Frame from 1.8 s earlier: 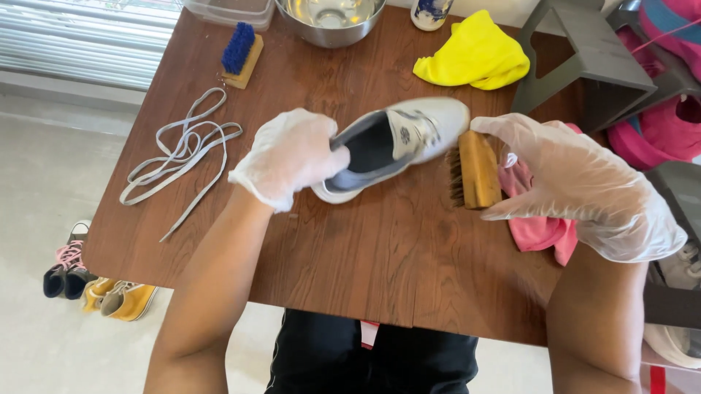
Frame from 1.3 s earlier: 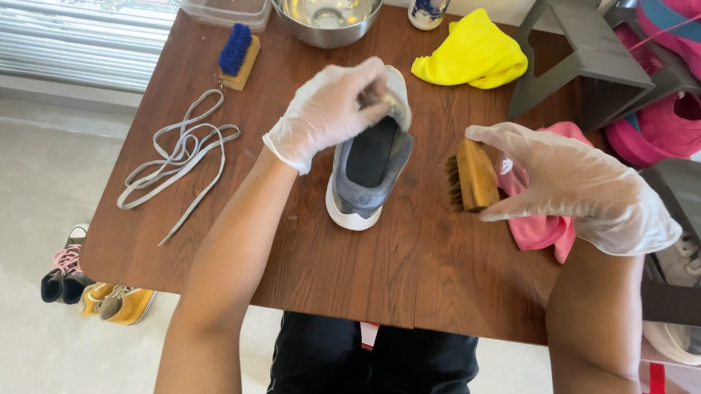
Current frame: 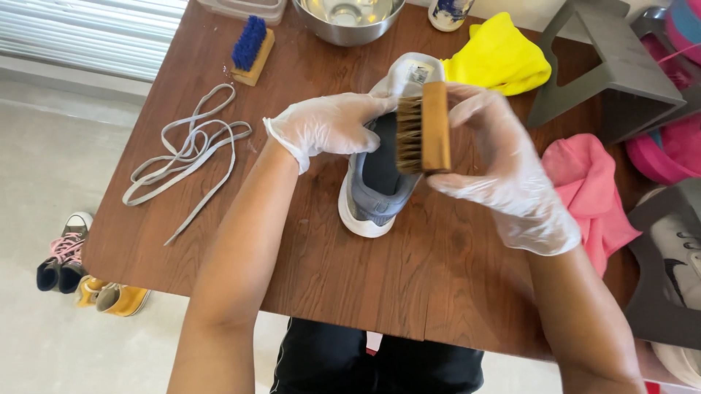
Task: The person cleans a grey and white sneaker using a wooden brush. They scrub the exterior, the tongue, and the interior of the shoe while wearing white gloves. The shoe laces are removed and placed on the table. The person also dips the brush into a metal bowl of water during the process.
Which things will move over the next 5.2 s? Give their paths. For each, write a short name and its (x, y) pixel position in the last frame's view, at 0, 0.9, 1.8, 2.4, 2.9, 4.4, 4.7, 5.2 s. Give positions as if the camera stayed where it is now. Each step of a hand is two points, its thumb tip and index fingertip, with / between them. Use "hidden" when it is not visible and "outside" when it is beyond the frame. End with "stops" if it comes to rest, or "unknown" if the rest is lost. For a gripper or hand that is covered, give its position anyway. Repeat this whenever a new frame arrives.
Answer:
grey and white sneaker: (386, 148) (376, 146) (377, 138) (385, 97) (379, 111) (371, 133) (374, 132) (420, 155)
wooden brush with brown bristles: (427, 128) (371, 160) (383, 130) (380, 124) (377, 115) hidden hidden (426, 128)
left hand: (364, 141)/(409, 109) (356, 133)/(396, 86) (368, 119)/(408, 66) (367, 83)/(362, 99) (367, 80)/(358, 101) (395, 82)/(397, 71) (370, 83)/(370, 61) (401, 105)/(402, 86)
right hand: (431, 184)/(451, 125) (368, 190)/(383, 143) (365, 167)/(398, 128) (372, 173)/(389, 133) (360, 150)/(394, 130) (371, 128)/(385, 119) (361, 100)/(372, 96) (418, 138)/(395, 115)

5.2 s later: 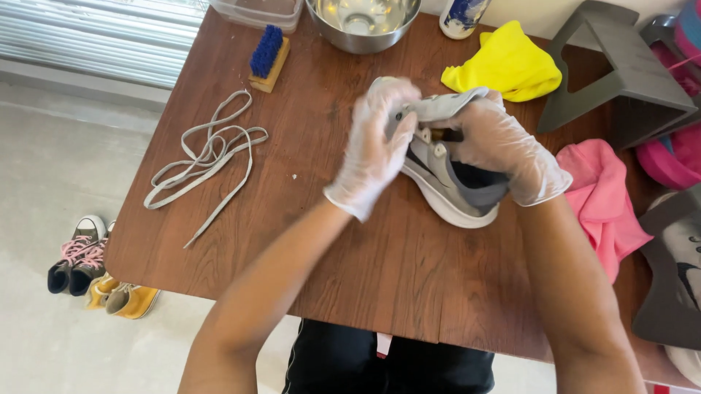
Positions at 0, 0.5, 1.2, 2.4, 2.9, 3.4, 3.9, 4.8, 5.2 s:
grey and white sneaker: (436, 162) (417, 166) (421, 165) (439, 171) (443, 172) (441, 171) (440, 173) (417, 147) (409, 142)
wooden brush with brown bristles: (440, 135) (433, 155) (439, 158) hidden (483, 161) hidden hidden (536, 111) (518, 127)
left hand: (418, 112)/(419, 94) (390, 201)/(402, 122) (382, 205)/(394, 128) (404, 217)/(425, 128) (402, 210)/(424, 126) (405, 213)/(428, 129) (409, 217)/(431, 136) (373, 165)/(403, 109) (347, 154)/(393, 105)
right hand: (433, 144)/(410, 122) (421, 171)/(433, 153) (437, 165)/(428, 150) (431, 173)/(436, 138) (486, 172)/(470, 158) (467, 176)/(480, 134) (409, 182)/(426, 141) (543, 138)/(521, 107) (532, 145)/(510, 131)

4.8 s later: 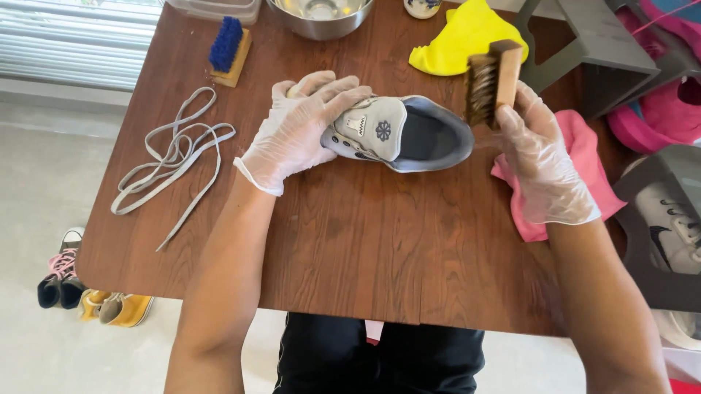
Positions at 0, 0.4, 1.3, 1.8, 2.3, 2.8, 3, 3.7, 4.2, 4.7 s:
grey and white sneaker: (386, 131) (378, 127) (350, 139) (341, 140) (361, 110) (365, 111) (367, 109) (361, 107) (370, 117) (370, 113)
wooden brush with brown bristles: (495, 85) (483, 103) (375, 128) (343, 143) (365, 101) (353, 104) (352, 108) (351, 107) (376, 106) (389, 103)
left hand: (345, 153)/(367, 94) (317, 144)/(358, 90) (365, 98)/(359, 83) (338, 95)/(347, 93) (342, 150)/(335, 113) (345, 147)/(335, 103) (342, 150)/(335, 99) (348, 145)/(336, 103) (335, 148)/(340, 89) (327, 138)/(328, 75)
right hand: (502, 111)/(483, 83) (496, 120)/(476, 108) (407, 141)/(387, 104) (367, 111)/(343, 109) (405, 87)/(403, 87) (361, 112)/(365, 97) (359, 119)/(349, 96) (374, 101)/(365, 98) (402, 101)/(408, 95) (397, 132)/(409, 79)

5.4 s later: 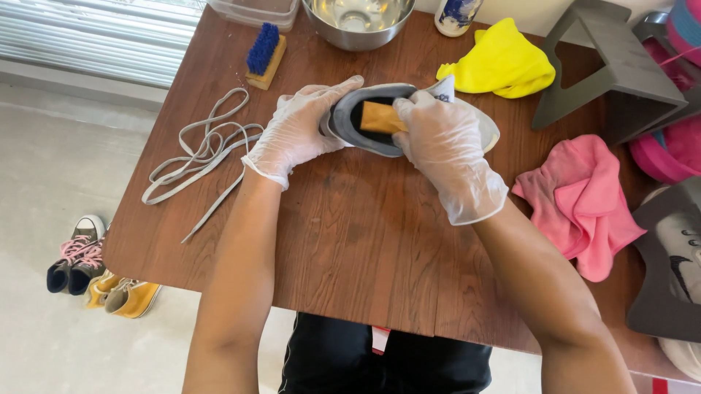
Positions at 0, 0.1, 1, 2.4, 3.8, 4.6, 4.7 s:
grey and white sneaker: (405, 120) (402, 121) (394, 111) (388, 118) (426, 121) (439, 126) (439, 126)
wooden brush with brown bristles: (384, 118) (378, 113) (374, 111) (375, 106) (553, 35) (551, 48) (553, 51)
left hand: (347, 149)/(361, 81) (351, 147)/(360, 76) (352, 144)/(349, 75) (367, 141)/(354, 108) (361, 137)/(367, 90) (402, 166)/(409, 101) (405, 164)/(397, 138)
right hand: (403, 136)/(402, 110) (394, 132)/(396, 108) (387, 125)/(383, 99) (389, 118)/(389, 104) (531, 68)/(557, 11) (536, 85)/(549, 32) (538, 82)/(551, 34)

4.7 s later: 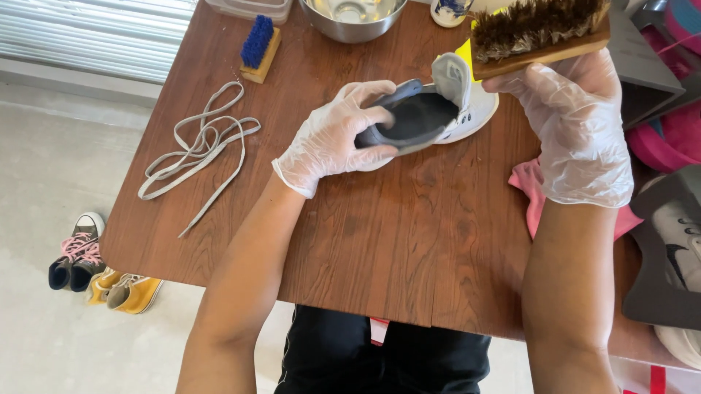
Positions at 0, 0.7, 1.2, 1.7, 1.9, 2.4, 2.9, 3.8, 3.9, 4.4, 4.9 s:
grey and white sneaker: (429, 116) (432, 139) (407, 133) (385, 142) (378, 138) (376, 130) (379, 136) (383, 148) (387, 141) (398, 119) (397, 112)
wooden brush with brown bristles: (539, 36) (543, 41) (545, 40) (430, 99) (415, 103) (417, 104) (424, 102) (406, 106) (388, 122) (370, 173) (375, 165)
left hand: (396, 155)/(388, 128) (421, 159)/(406, 146) (414, 105)/(377, 121) (381, 84)/(385, 115) (368, 72)/(403, 89) (369, 78)/(399, 85) (380, 90)/(409, 90) (365, 93)/(386, 78) (372, 87)/(354, 87) (361, 82)/(359, 78) (386, 100)/(395, 108)
right hand: (524, 68)/(537, 20) (527, 71)/(550, 9) (528, 72)/outside (448, 104)/(429, 74) (401, 141)/(401, 92) (397, 141)/(435, 111) (401, 138)/(443, 98) (400, 144)/(430, 107) (388, 160)/(419, 119) (366, 209)/(392, 169) (369, 208)/(396, 166)

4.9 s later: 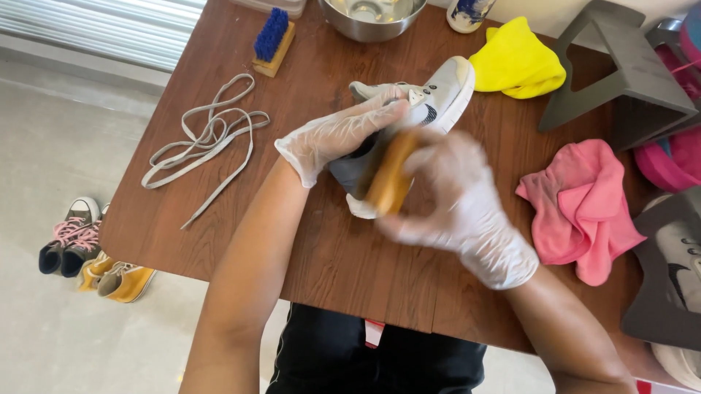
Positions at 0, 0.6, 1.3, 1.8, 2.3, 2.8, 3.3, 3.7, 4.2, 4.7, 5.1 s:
grey and white sneaker: (414, 118) (400, 144) (422, 126) (420, 128) (402, 139) (403, 127) (403, 124) (404, 136) (390, 135) (391, 120) (398, 135)
wooden brush with brown bristles: (389, 171) (453, 117) (405, 181) (430, 163) (442, 146) (388, 188) (550, 79) (570, 72) (478, 104) (533, 74) (489, 108)
left hand: (404, 105)/(412, 114) (397, 117)/(430, 111) (415, 156)/(439, 140) (413, 156)/(433, 146) (385, 147)/(410, 142) (397, 135)/(398, 140) (358, 86)/(368, 101) (380, 135)/(367, 149) (385, 131)/(340, 138) (358, 147)/(382, 142) (415, 114)/(364, 123)
right hand: (380, 213)/(410, 172) (428, 153)/(470, 124) (383, 223)/(421, 188) (397, 192)/(416, 169) (411, 178)/(437, 156) (377, 225)/(415, 185) (549, 92)/(575, 93) (571, 85)/(592, 89) (450, 136)/(489, 114) (501, 106)/(546, 89) (478, 144)/(515, 113)

